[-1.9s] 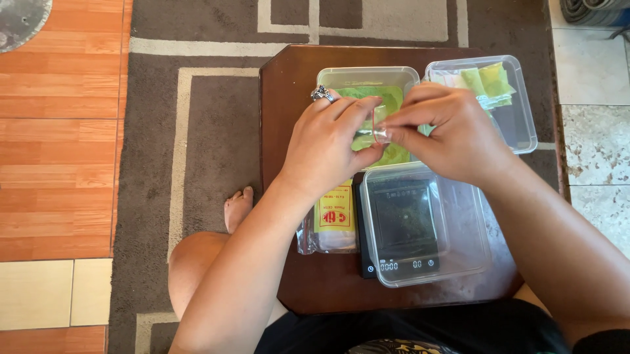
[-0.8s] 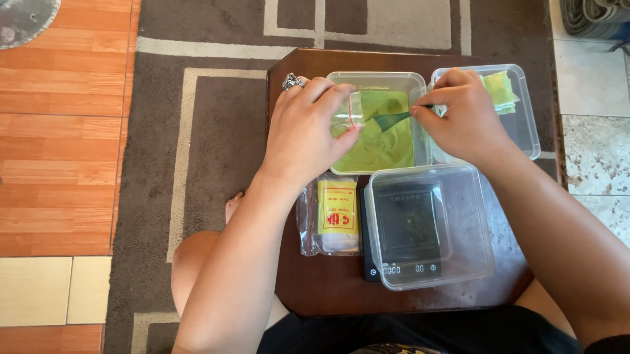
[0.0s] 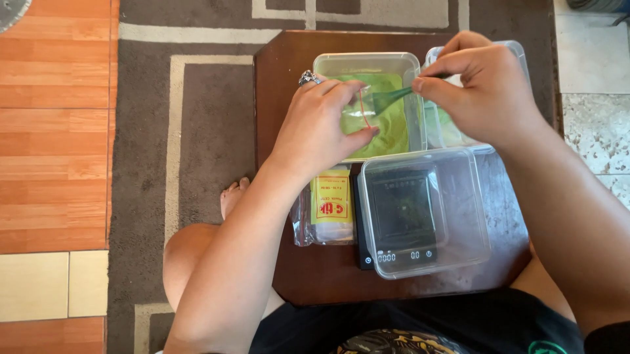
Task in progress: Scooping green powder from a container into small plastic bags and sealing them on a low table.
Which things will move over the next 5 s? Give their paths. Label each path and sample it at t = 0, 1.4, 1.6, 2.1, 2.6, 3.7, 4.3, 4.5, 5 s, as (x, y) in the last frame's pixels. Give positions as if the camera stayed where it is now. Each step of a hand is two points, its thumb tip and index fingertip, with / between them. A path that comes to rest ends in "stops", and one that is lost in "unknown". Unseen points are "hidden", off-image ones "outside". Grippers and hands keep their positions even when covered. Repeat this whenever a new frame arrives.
small clear zip bag with red seal: (356, 110) (343, 93) (344, 98) (353, 107) (348, 99) (344, 93) (358, 102) (358, 102) (342, 68)
green plastic spoon: (392, 96) (370, 118) (389, 106) (402, 87) (394, 88) (400, 94) (383, 94) (366, 102) (440, 50)
left hand: (370, 130)/(361, 87) (359, 110)/(351, 65) (354, 112)/(346, 73) (362, 126)/(351, 87) (363, 116)/(351, 76) (352, 110)/(336, 65) (369, 122)/(358, 72) (368, 118)/(362, 76) (352, 95)/(340, 69)
right hand: (421, 85)/(418, 79) (383, 113)/(382, 110) (410, 96)/(408, 92) (434, 72)/(434, 69) (434, 80)/(436, 84) (428, 83)/(431, 79) (410, 87)/(408, 83) (387, 98)/(388, 97) (489, 48)/(483, 45)

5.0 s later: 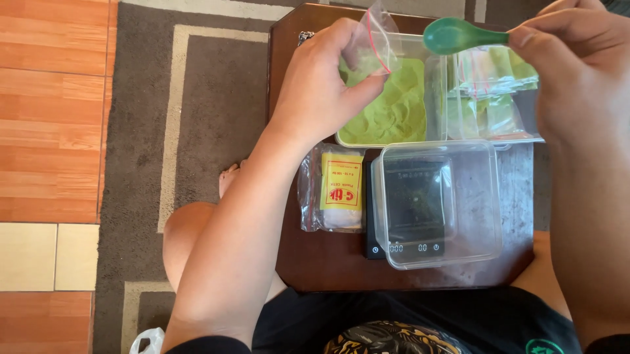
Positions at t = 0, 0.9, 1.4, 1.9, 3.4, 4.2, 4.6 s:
small clear zip bag with red seal: (370, 47) (342, 32) (348, 39) (355, 47) (358, 45) (356, 46) (354, 49)
green plastic spoon: (471, 37) (361, 115) (387, 106) (386, 61) (425, 67) (385, 46) (388, 51)
left hand: (377, 78)/(368, 48) (352, 65)/(328, 1) (355, 68)/(346, 13) (356, 73)/(356, 18) stops
right hand: (523, 39)/(517, 36) (389, 96)/(383, 92) (428, 83)/(418, 86) (397, 61)/(397, 64) (453, 44)/(470, 49) (404, 38)/(409, 40) (410, 41)/(412, 43)

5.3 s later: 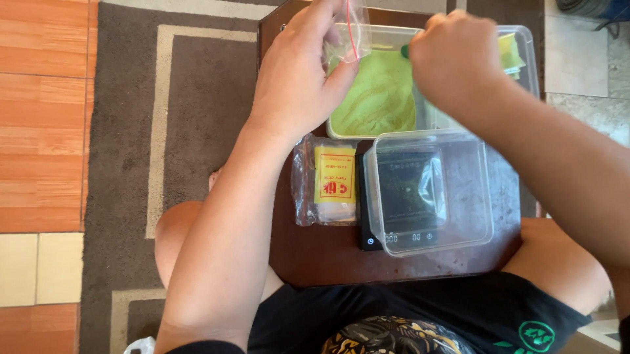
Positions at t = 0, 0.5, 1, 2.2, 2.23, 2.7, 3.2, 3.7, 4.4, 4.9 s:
small clear zip bag with red seal: (348, 35) (343, 36) (341, 32) (342, 35) (343, 36) (343, 35) (346, 50) (347, 49) (351, 56) (351, 65)
green plastic spoon: (406, 51) (362, 87) (396, 64) (404, 60) (400, 65) (400, 45) (377, 64) (381, 63) (390, 74) (413, 64)
left hand: (346, 61)/(345, 3) (342, 62)/(341, 1) (343, 61)/(337, 2) (343, 61)/(339, 4) (343, 61)/(340, 4) (341, 64)/(338, 0) (361, 80)/(342, 38) (360, 79)/(341, 42) (357, 81)/(345, 36) (354, 85)/(348, 47)
right hand: (431, 55)/(437, 51) (385, 75)/(389, 79) (424, 43)/(419, 44) (433, 34)/(422, 39) (427, 35)/(419, 41) (430, 29)/(429, 28) (395, 61)/(390, 65) (399, 61)/(392, 64) (413, 64)/(412, 67) (451, 56)/(440, 69)

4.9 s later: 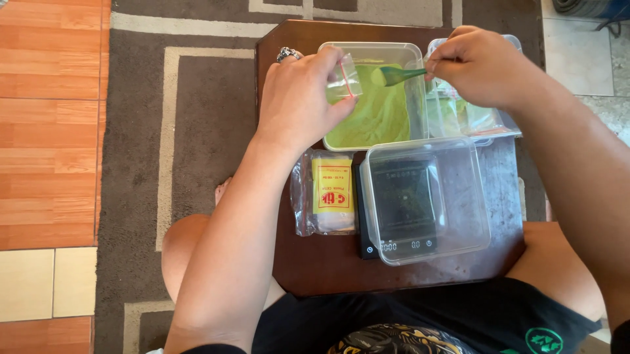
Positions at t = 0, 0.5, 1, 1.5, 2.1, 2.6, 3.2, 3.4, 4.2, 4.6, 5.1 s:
small clear zip bag with red seal: (342, 79) (347, 87) (347, 81) (350, 73) (340, 55) (383, 58) (386, 57) (387, 57) (371, 75) (331, 68) (344, 86)
green plastic spoon: (404, 75) (389, 72) (373, 62) (395, 99) (407, 101) stops
left hand: (346, 97)/(338, 63) (357, 108)/(344, 59) (359, 93)/(346, 48) (374, 93)/(361, 50) (373, 78)/(352, 41) (374, 108)/(365, 52) (382, 107)/(372, 67) (377, 107)/(373, 57) (402, 107)/(364, 39) (367, 82)/(348, 63) (366, 115)/(346, 76)
right hand: (438, 65)/(430, 78) (430, 59)/(419, 68) (418, 48)/(411, 46) (429, 84)/(430, 82) (386, 118)/(395, 75) (397, 109)/(387, 80) (399, 115)/(396, 81) (400, 112)/(395, 77) (394, 107)/(389, 73) (407, 95)/(416, 63) (426, 101)/(425, 89)

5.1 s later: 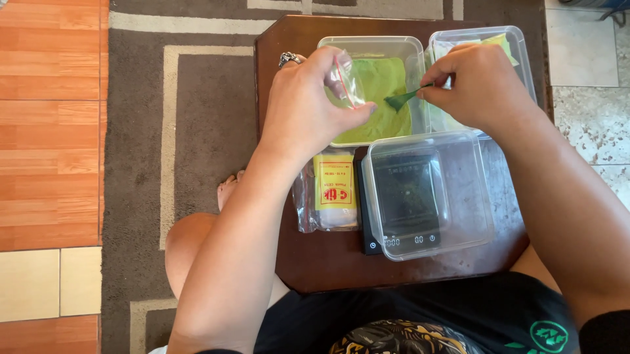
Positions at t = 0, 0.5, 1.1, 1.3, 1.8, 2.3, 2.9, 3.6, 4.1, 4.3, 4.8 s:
green plastic spoon: (406, 97) (392, 96) (428, 64) (418, 67) (364, 86) (401, 70) (411, 65) (360, 89) (396, 83) (386, 93) (403, 77)
left hand: (366, 110)/(344, 70) (358, 102)/(339, 70) (358, 102)/(339, 87) (359, 106)/(338, 86) (373, 95)/(345, 79) (358, 90)/(332, 66) (355, 94)/(334, 65) (363, 100)/(344, 73) (353, 93)/(332, 67) (353, 98)/(332, 64) (355, 102)/(332, 86)
right hand: (428, 95)/(427, 82) (414, 82)/(416, 79) (467, 44)/(465, 45) (463, 39)/(460, 41) (384, 87)/(394, 89) (428, 58)/(431, 55) (449, 46)/(448, 44) (387, 91)/(390, 95) (432, 67)/(433, 64) (409, 83)/(412, 80) (439, 58)/(437, 58)

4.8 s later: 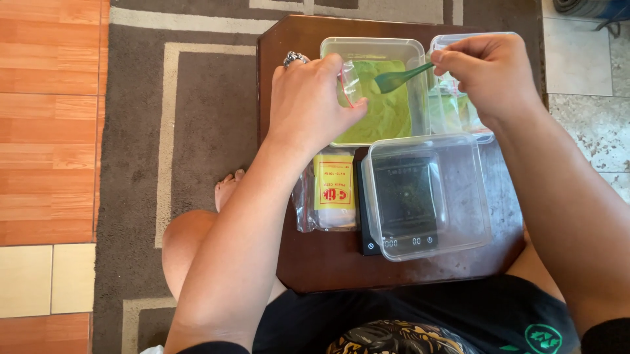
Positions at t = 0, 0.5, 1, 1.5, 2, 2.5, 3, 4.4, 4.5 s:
small clear zip bag with red seal: (348, 85) (350, 85) (343, 74) (330, 58) (361, 69) (425, 95) (428, 113) (414, 151) (414, 151)
green plastic spoon: (404, 76) (389, 70) (402, 57) (409, 94) stops
left hand: (356, 100)/(334, 84) (359, 106)/(337, 84) (360, 89)/(339, 72) (369, 73)/(332, 73) (377, 113)/(364, 48) (405, 136)/(412, 78) (414, 146)/(416, 87) (363, 122)/(372, 76) (368, 135)/(377, 92)
right hand: (439, 57)/(437, 57) (432, 46)/(429, 46) (445, 55)/(453, 55) (429, 87)/(438, 68) (381, 119)/(377, 90) (432, 149)/(435, 115) (436, 166)/(441, 124) (535, 131)/(507, 123) (505, 148)/(488, 136)

